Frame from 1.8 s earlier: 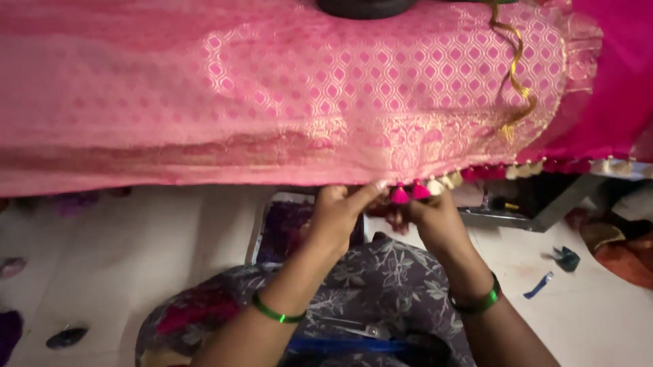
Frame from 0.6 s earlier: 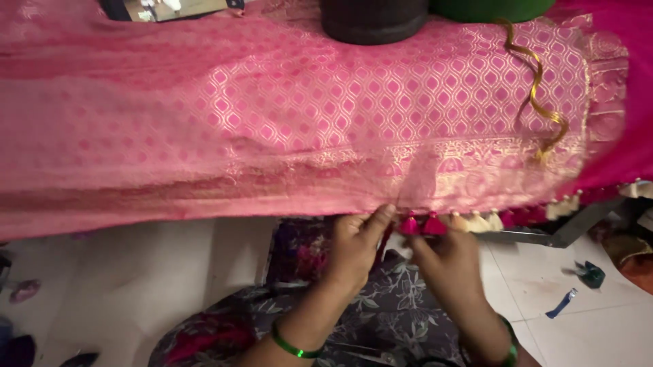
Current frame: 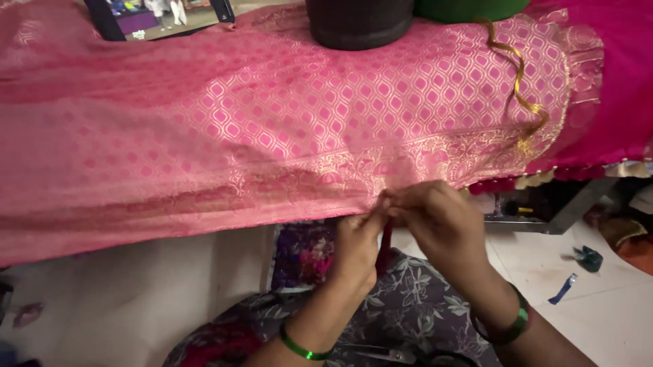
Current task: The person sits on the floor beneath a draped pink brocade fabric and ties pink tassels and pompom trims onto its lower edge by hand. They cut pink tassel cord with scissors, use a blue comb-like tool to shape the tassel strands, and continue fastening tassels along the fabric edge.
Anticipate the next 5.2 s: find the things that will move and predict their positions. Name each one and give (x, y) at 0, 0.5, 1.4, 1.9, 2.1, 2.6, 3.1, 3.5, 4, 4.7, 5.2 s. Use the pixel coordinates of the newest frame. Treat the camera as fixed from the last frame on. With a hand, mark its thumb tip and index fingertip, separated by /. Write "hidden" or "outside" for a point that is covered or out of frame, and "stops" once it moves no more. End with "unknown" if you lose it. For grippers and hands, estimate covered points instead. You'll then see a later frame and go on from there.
pink tassel cord with needle: (385, 247) (392, 234) (485, 160) (467, 213) (485, 283) (391, 258) (384, 249) (394, 242) (392, 227) (367, 251) (386, 235)
blue comb: outside outside outside outside outside outside outside outside (410, 307) (462, 240) (459, 266)
left hand: (384, 204)/(396, 206) (392, 206)/(404, 202) (382, 204)/(399, 208) (393, 220)/(395, 216) (383, 223)/(391, 215) (389, 229)/(403, 233) (379, 213)/(385, 207) (396, 207)/(398, 194) (401, 201)/(405, 198) (397, 200)/(400, 205) (399, 199)/(403, 204)
right hand: (398, 213)/(402, 202) (429, 192)/(438, 191) outside/(649, 103) outside (567, 343)/(552, 335) (423, 284)/(414, 275) (396, 213)/(389, 213) (397, 302)/(390, 286) (415, 311)/(379, 294) (447, 238)/(422, 226) (430, 266)/(421, 260)

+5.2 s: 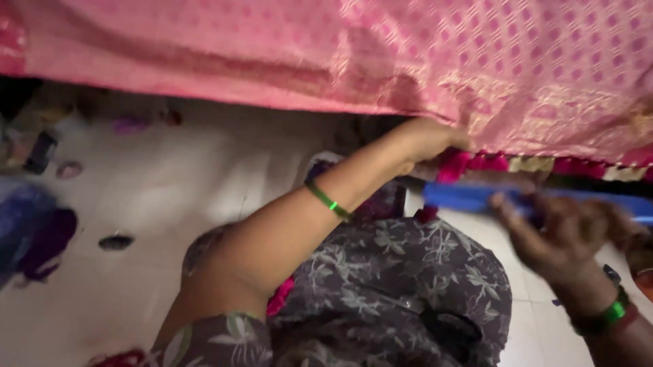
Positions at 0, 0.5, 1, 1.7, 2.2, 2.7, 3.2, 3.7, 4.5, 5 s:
pink tassel cord with needle: (445, 175) (426, 198) (450, 167) (447, 177) (463, 176) (456, 181) (455, 198) (462, 188) (474, 192) (474, 179)
blue comb: (541, 204) (531, 185) (527, 193) (509, 231) (416, 263) stops
left hand: (474, 142)/(474, 149) (476, 142)/(472, 147) (472, 142)/(473, 151) (468, 145)/(466, 154) (456, 179)/(466, 186) (470, 154)/(474, 159) (477, 165)/(479, 158) (470, 158)/(474, 155) (484, 161)/(489, 163) (474, 155)/(476, 165)
right hand: (493, 208)/(491, 196) (491, 189)/(487, 176) (481, 201)/(465, 193) (466, 244)/(465, 235) (505, 153)/(476, 161) (470, 172)/(459, 169) (475, 173)/(462, 168) outside (503, 189)/(505, 181) outside

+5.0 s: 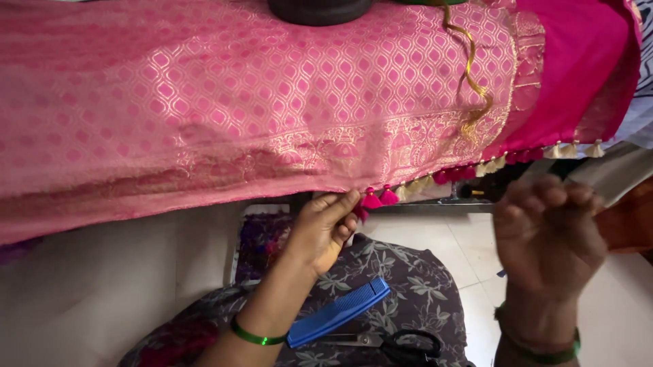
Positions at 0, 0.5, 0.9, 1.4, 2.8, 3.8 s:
pink tassel cord with needle: (360, 215) (360, 250) (362, 215) (354, 239) hidden (348, 228)
left hand: (352, 194)/(358, 202) (354, 203)/(358, 209) (358, 192)/(366, 195) (360, 197)/(366, 204) (340, 204)/(339, 200) (355, 199)/(358, 200)
right hand: (584, 210)/(576, 216) (357, 248)/(338, 205) (390, 259)/(383, 225) (438, 235)/(430, 215) (336, 203)/(308, 191) (370, 201)/(366, 186)

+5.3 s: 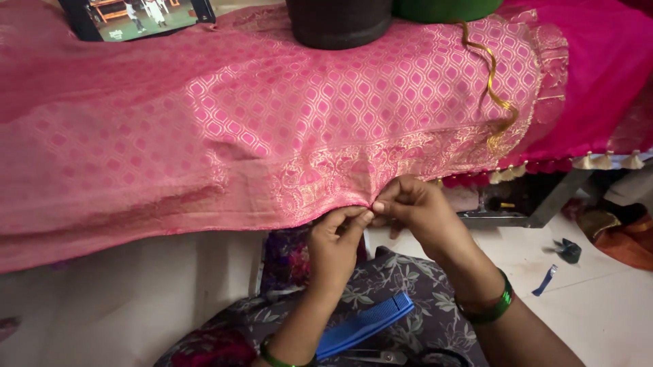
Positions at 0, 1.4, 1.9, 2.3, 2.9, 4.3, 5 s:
pink tassel cord with needle: (362, 243) (368, 234) (373, 218) (375, 227) (378, 243) (371, 215) (369, 230)
left hand: (369, 216)/(365, 211) (369, 214)/(365, 210) (384, 218)/(383, 214) (386, 225)/(387, 217) (370, 216)/(369, 214) (368, 229)/(387, 211) (355, 209)/(351, 210)
right hand: (379, 205)/(380, 207) (380, 204)/(379, 203) (387, 209)/(390, 202) (407, 220)/(395, 208) (382, 221)/(369, 205) (384, 215)/(384, 209) (398, 216)/(382, 206)

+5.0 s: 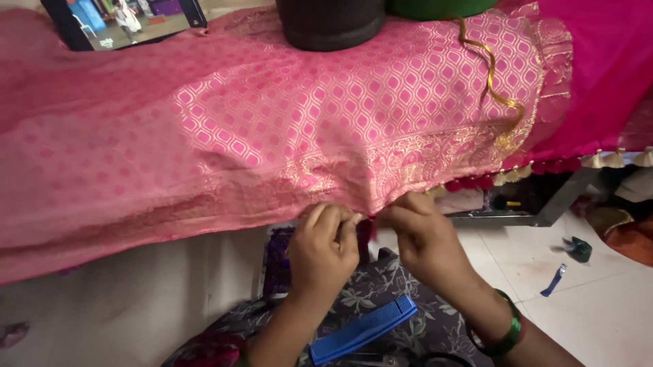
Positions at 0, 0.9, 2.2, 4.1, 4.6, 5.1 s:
pink tassel cord with needle: (365, 240) (356, 233) (366, 246) (361, 258) (354, 252) (353, 248)
black-handled scissors: (402, 362) (402, 362) hidden hidden (440, 281) (449, 276)
left hand: (351, 219)/(346, 220) (379, 221)/(373, 219) (349, 218)/(344, 220) (353, 224)/(349, 225) (339, 227)/(338, 229) (340, 215)/(340, 215)
right hand: (395, 224)/(378, 215) (393, 215)/(385, 206) (392, 215)/(394, 213) unknown

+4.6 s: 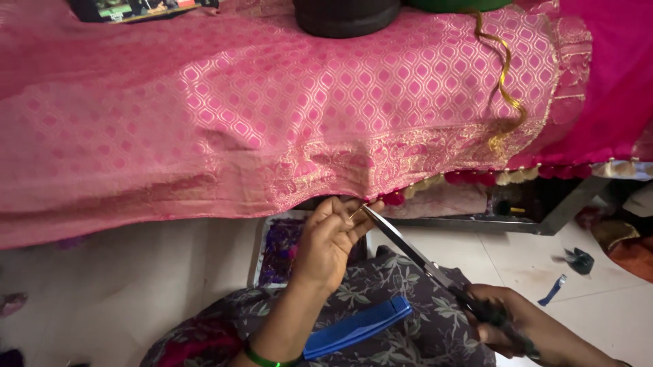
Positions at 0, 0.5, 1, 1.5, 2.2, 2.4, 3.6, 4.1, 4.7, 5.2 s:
pink tassel cord with needle: (359, 245) (358, 241) (363, 235) (364, 235) (365, 242) (358, 250) (351, 228) (529, 281) (429, 257) (316, 269)
black-handled scissors: (444, 280) (453, 277) (492, 245) (467, 226) (441, 223) (448, 250) (408, 359) (408, 359) (408, 359) hidden
left hand: (346, 219)/(344, 221) (347, 208)/(347, 208) (366, 201)/(374, 198) (367, 215)/(370, 213) (369, 219)/(371, 218) (359, 230)/(365, 232) (318, 237)/(314, 210) (376, 180)/(381, 172) (412, 235)/(413, 216) (284, 275)/(292, 252)
right hand: (476, 332)/(475, 318) (471, 324)/(470, 307) (519, 299)/(524, 272) (488, 285)/(492, 243) (462, 275)/(475, 238) (481, 300)/(483, 265) (401, 225)/(400, 214) (538, 260)/(554, 250) (449, 261)/(447, 249) (352, 269)/(355, 263)

